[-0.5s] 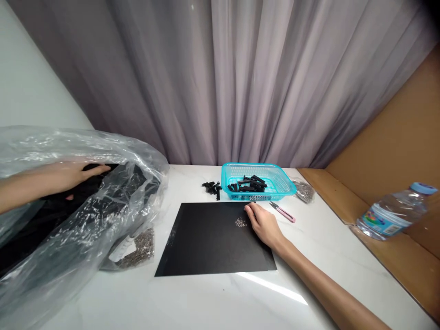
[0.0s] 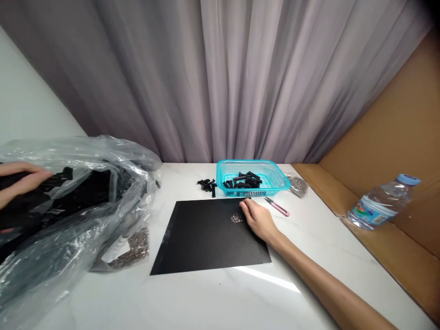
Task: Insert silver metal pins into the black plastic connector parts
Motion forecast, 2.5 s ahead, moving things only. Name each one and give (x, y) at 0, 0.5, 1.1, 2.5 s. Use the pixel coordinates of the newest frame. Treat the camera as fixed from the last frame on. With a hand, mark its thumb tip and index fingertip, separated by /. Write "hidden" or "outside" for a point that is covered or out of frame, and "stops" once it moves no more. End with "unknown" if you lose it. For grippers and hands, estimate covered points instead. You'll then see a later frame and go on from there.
handful of black plastic connectors: hidden (147, 219) (193, 181) (199, 186)

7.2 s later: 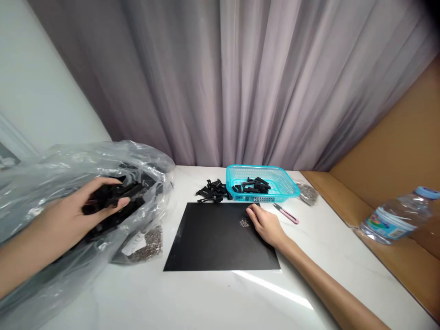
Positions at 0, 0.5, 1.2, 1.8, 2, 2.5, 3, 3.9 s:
handful of black plastic connectors: hidden (190, 188) (193, 179) (194, 186) (192, 187) (188, 186) stops

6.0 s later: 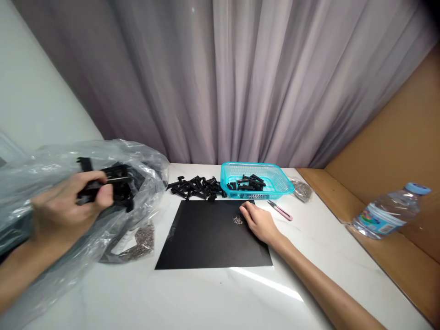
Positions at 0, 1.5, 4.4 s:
handful of black plastic connectors: (103, 186) (186, 183) hidden
left hand: (109, 184)/(105, 179) (195, 183)/(189, 177) unknown

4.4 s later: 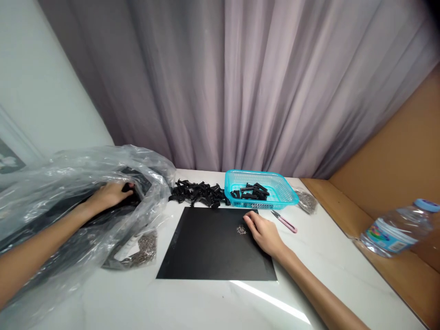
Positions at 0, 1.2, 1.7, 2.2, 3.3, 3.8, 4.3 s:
handful of black plastic connectors: hidden hidden hidden (117, 157) (179, 185) hidden hidden

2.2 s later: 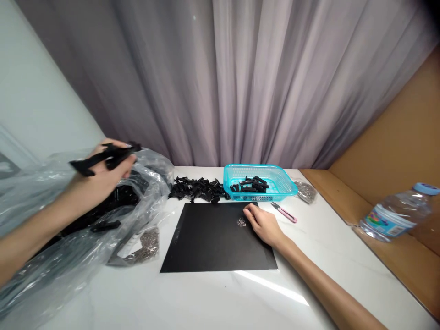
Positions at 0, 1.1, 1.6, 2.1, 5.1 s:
handful of black plastic connectors: (109, 158) (177, 183) hidden hidden hidden
left hand: (134, 159)/(127, 154) (185, 182)/(178, 176) unknown

